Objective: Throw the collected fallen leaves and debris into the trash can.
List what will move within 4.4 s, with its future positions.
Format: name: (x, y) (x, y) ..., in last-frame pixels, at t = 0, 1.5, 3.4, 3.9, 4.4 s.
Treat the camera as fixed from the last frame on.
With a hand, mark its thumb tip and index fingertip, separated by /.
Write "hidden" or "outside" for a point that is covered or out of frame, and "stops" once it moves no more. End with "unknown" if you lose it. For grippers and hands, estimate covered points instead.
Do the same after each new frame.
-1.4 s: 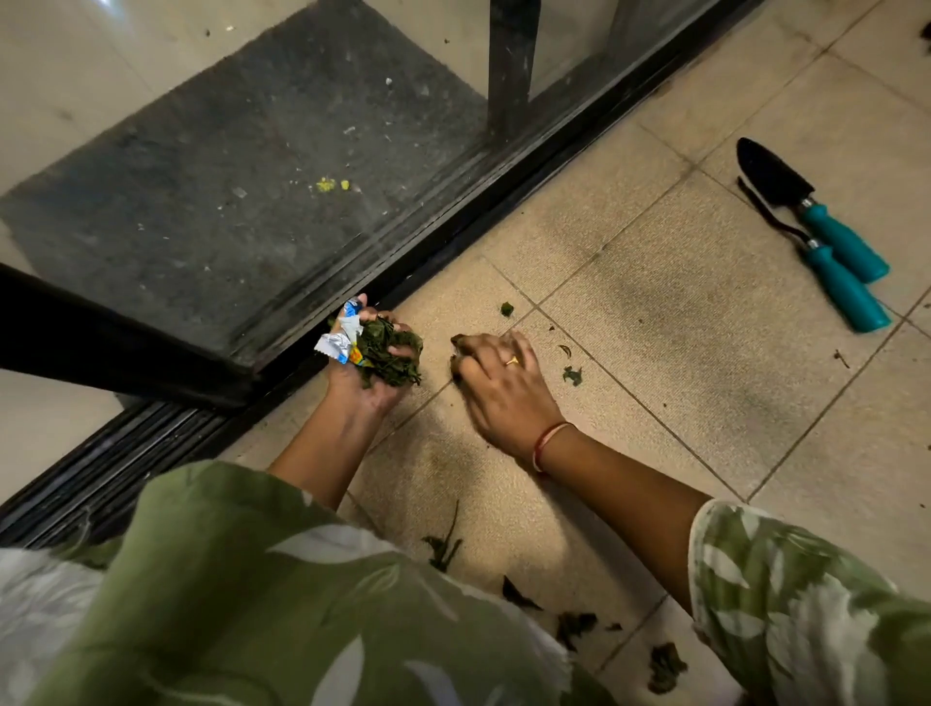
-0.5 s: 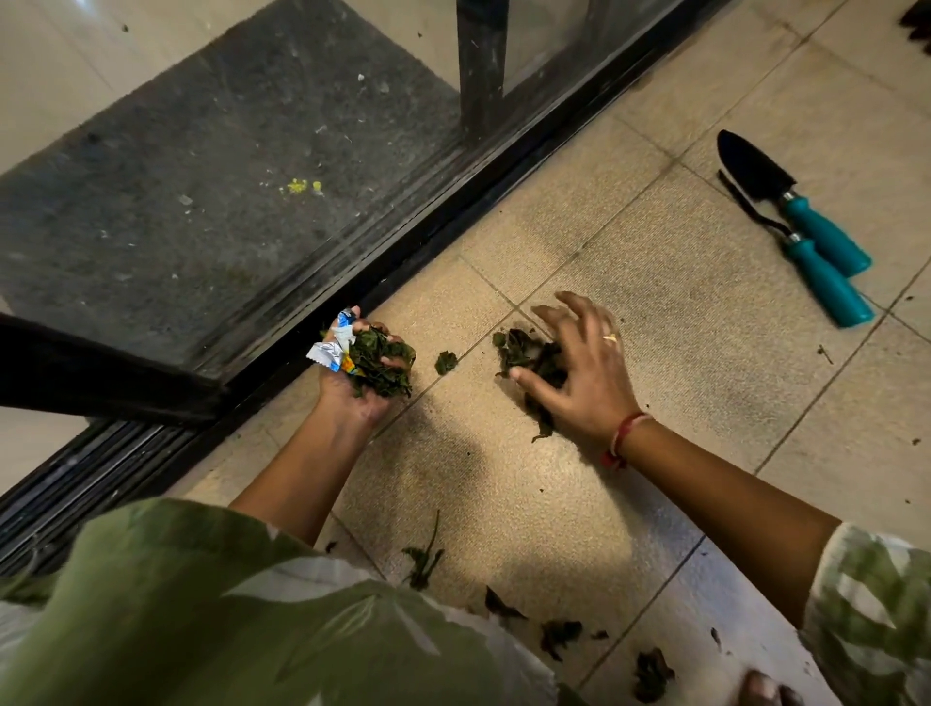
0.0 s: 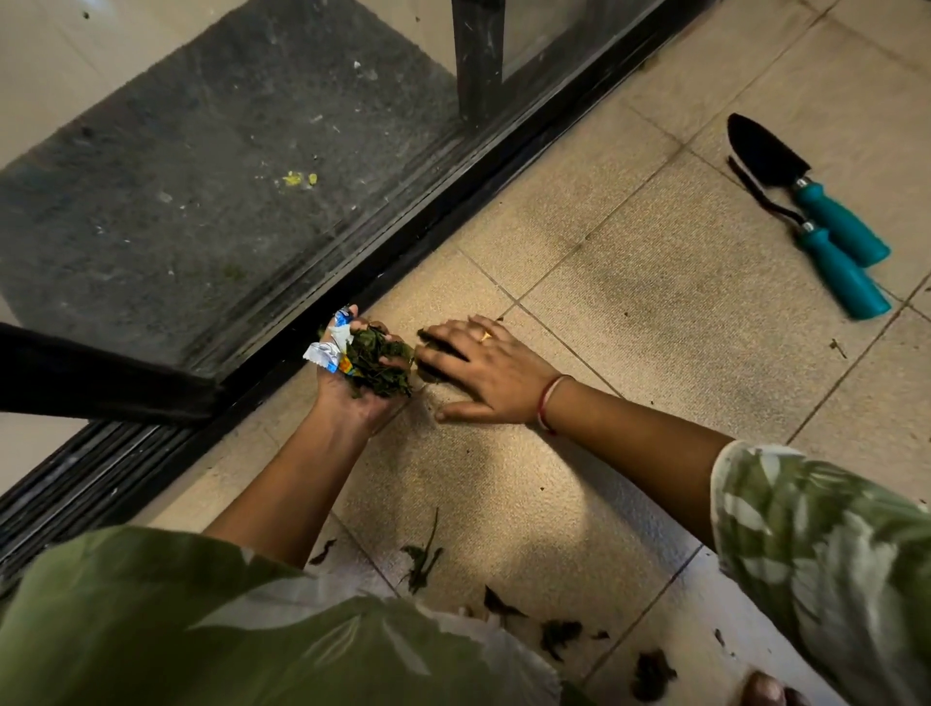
bunch of leaves with blue-white wrapper: (364, 357) (556, 247) hidden hidden hidden
small clump of green leaves: (435, 357) (928, 114) hidden hidden hidden
left hand: (351, 316)/(357, 333) (679, 89)/(707, 79) unknown
right hand: (432, 411)/(420, 344) (872, 59)/outside unknown

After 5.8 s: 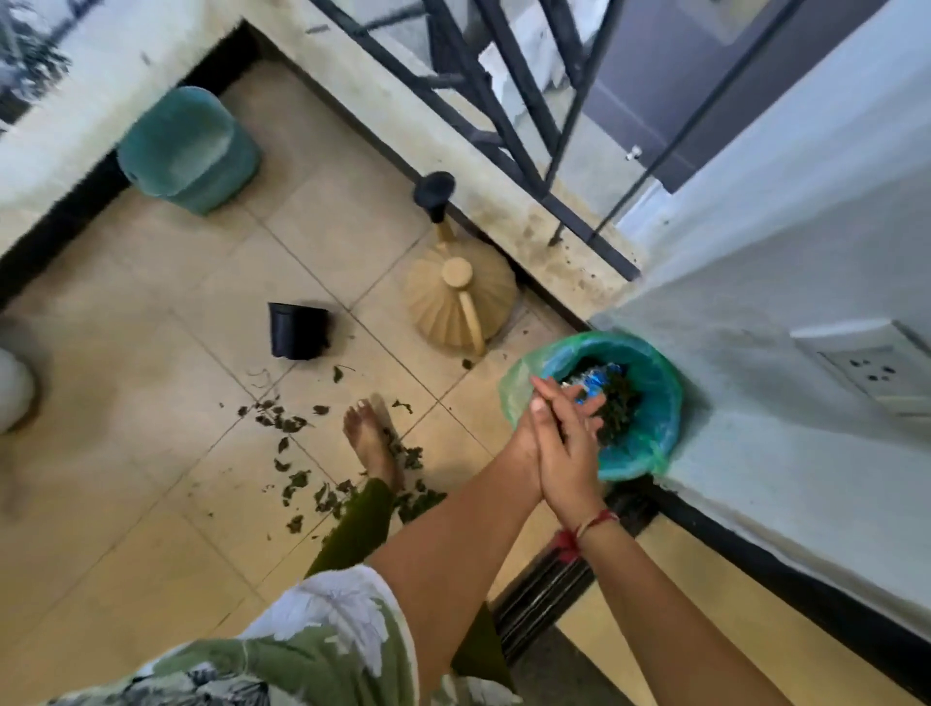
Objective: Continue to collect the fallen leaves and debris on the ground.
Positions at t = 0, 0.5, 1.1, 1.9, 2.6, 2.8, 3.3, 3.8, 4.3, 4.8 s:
small black plastic pot: (298, 330) (298, 330) (298, 330) (298, 330) (279, 332) (194, 326) (43, 372) (70, 349) (25, 399) hidden
right hand: (537, 399)/(533, 377) (369, 361)/(371, 353) (165, 367)/(153, 374) (149, 302)/(143, 297) (267, 326)/(274, 320) (204, 331)/(205, 326) (64, 370)/(71, 364) (244, 371)/(249, 369) (134, 496)/(106, 501) (243, 530)/(221, 541)

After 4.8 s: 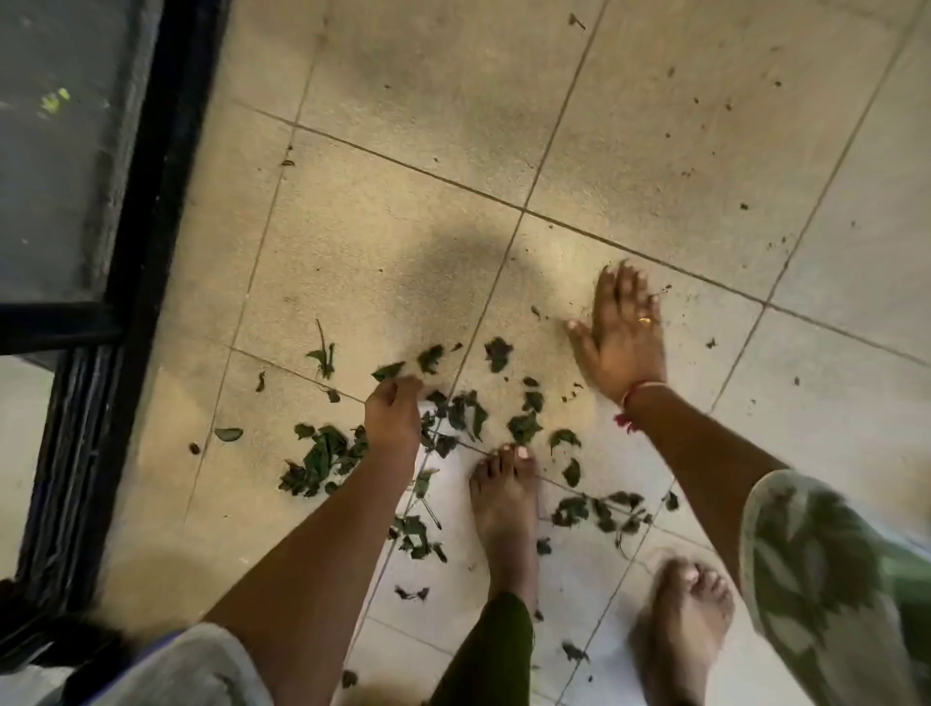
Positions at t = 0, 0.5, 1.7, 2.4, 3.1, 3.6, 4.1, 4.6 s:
large bunch of green leaves and stems: (429, 444) (371, 451) (344, 519) (341, 523) (353, 561) (382, 521) (374, 529) (346, 543)
left hand: (413, 382)/(421, 385) (302, 391)/(275, 397) (346, 451)/(309, 414) (340, 430)/(323, 385) (358, 478)/(315, 440) (453, 567)/(382, 520) (438, 490)/(352, 428) (423, 530)/(329, 481)
right hand: (572, 320)/(610, 271) (468, 340)/(479, 280) (313, 357)/(277, 304) (300, 255)/(277, 198) (410, 502)/(372, 483) (516, 443)/(463, 415) (423, 458)/(377, 429) (450, 499)/(379, 474)

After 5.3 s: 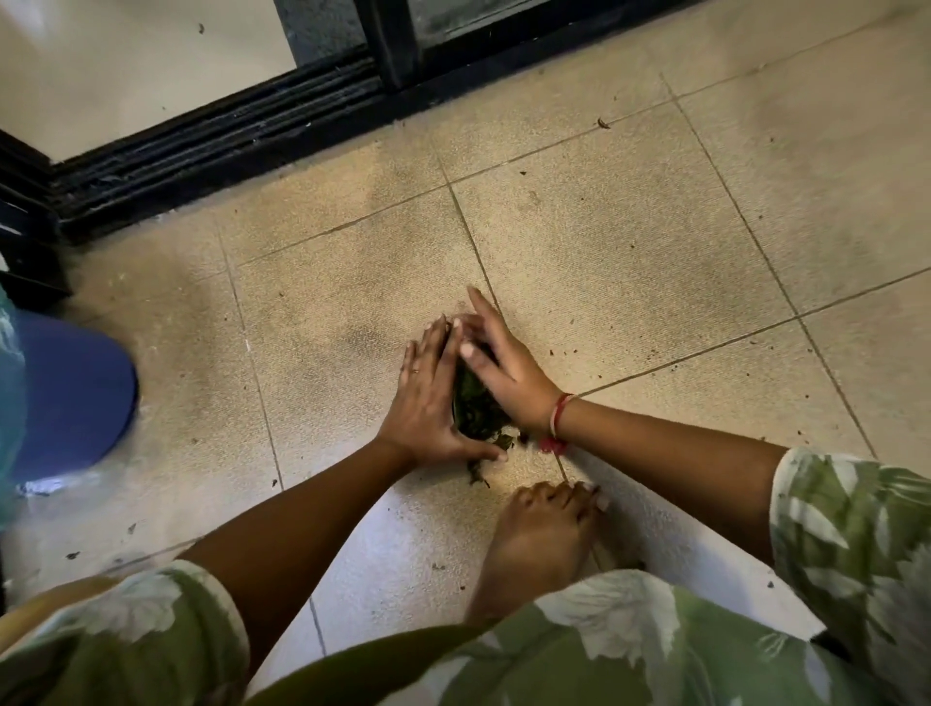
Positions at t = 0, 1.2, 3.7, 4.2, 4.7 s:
large bunch of green leaves and stems: (477, 400) (449, 330) hidden hidden (401, 352)
left hand: (509, 449)/(460, 324) (458, 291)/(459, 295) unknown
right hand: (456, 339)/(473, 284) (515, 437)/(520, 350) (438, 301)/(431, 234) (555, 272)/(556, 238) (494, 422)/(466, 389)

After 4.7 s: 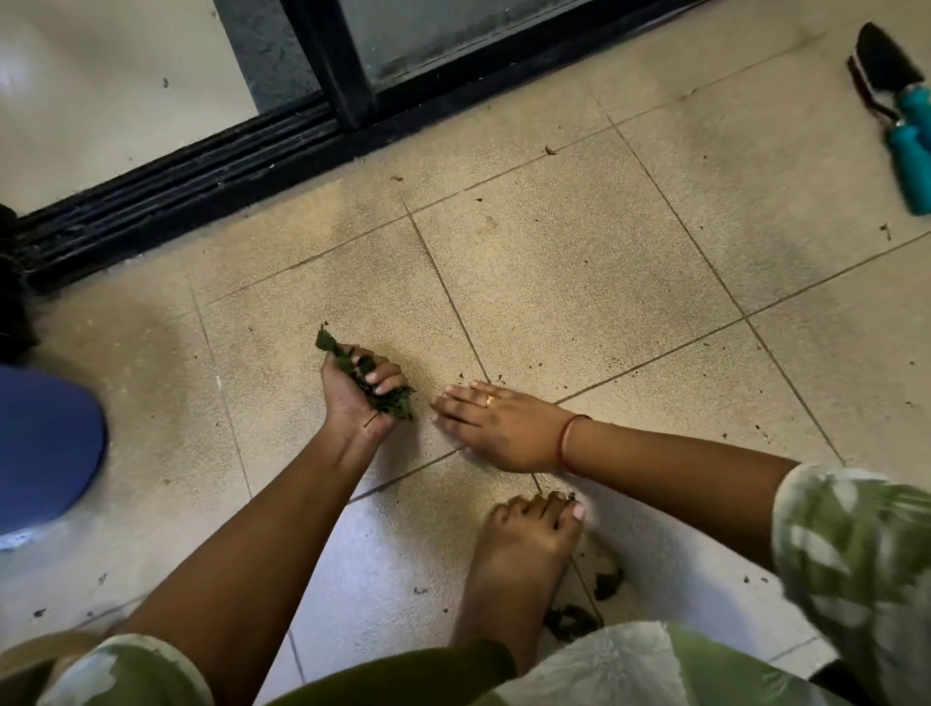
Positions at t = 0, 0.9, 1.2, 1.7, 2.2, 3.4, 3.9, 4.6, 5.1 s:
large bunch of green leaves and stems: (367, 377) (464, 384) (473, 371) (465, 352) (538, 300) hidden hidden hidden outside
left hand: (357, 348)/(356, 368) (560, 550)/(568, 492) (558, 543)/(567, 490) (558, 559)/(562, 516) (608, 437)/(583, 426) unknown
right hand: (466, 439)/(437, 409) (472, 348)/(459, 344) (483, 337)/(466, 337) (481, 358)/(468, 347) (658, 273)/(657, 289) unknown

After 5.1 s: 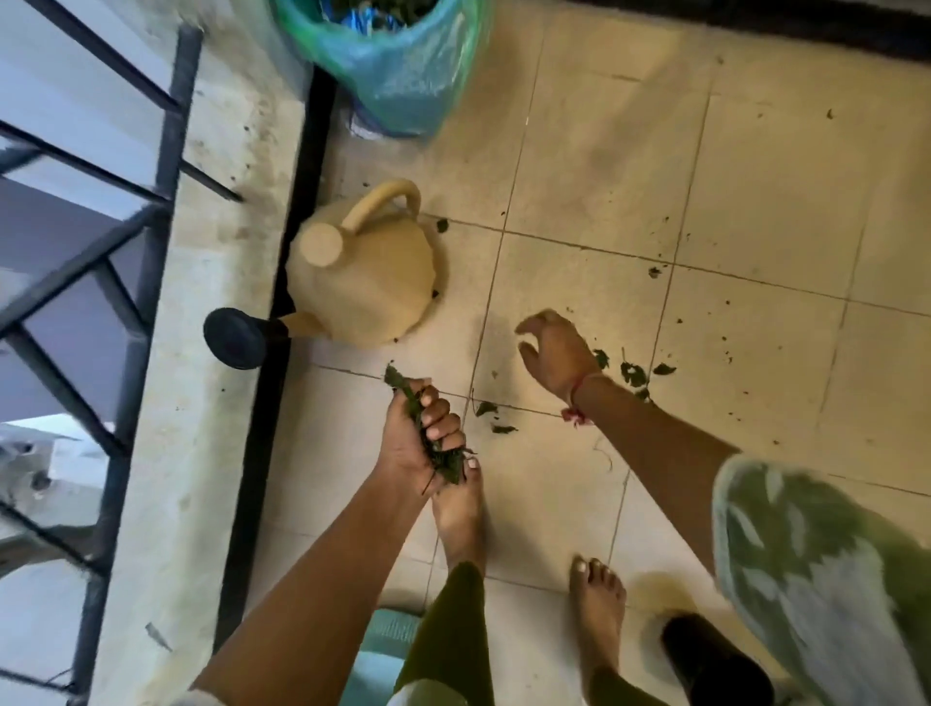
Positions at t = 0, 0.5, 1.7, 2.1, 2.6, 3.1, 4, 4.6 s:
large bunch of green leaves and stems: (428, 428) (420, 410) (402, 376) (409, 348) (502, 335) (520, 342) (574, 345) (544, 329)
small bunch of leaf scraps: (633, 376) (633, 376) (633, 376) (633, 376) (633, 376) (627, 381) (626, 350) (610, 328)
left hand: (432, 384)/(422, 406) (425, 395)/(436, 401) (487, 494)/(475, 473) (462, 440)/(454, 423) (511, 305)/(506, 317) (535, 316)/(526, 327) (592, 323)/(581, 331) (557, 305)/(549, 315)
right hand: (525, 345)/(519, 331) (449, 259)/(433, 223) (506, 455)/(490, 441) (452, 358)/(446, 343) (511, 421)/(508, 408) (602, 465)/(594, 453) (637, 410)/(652, 367) (582, 384)/(619, 329)

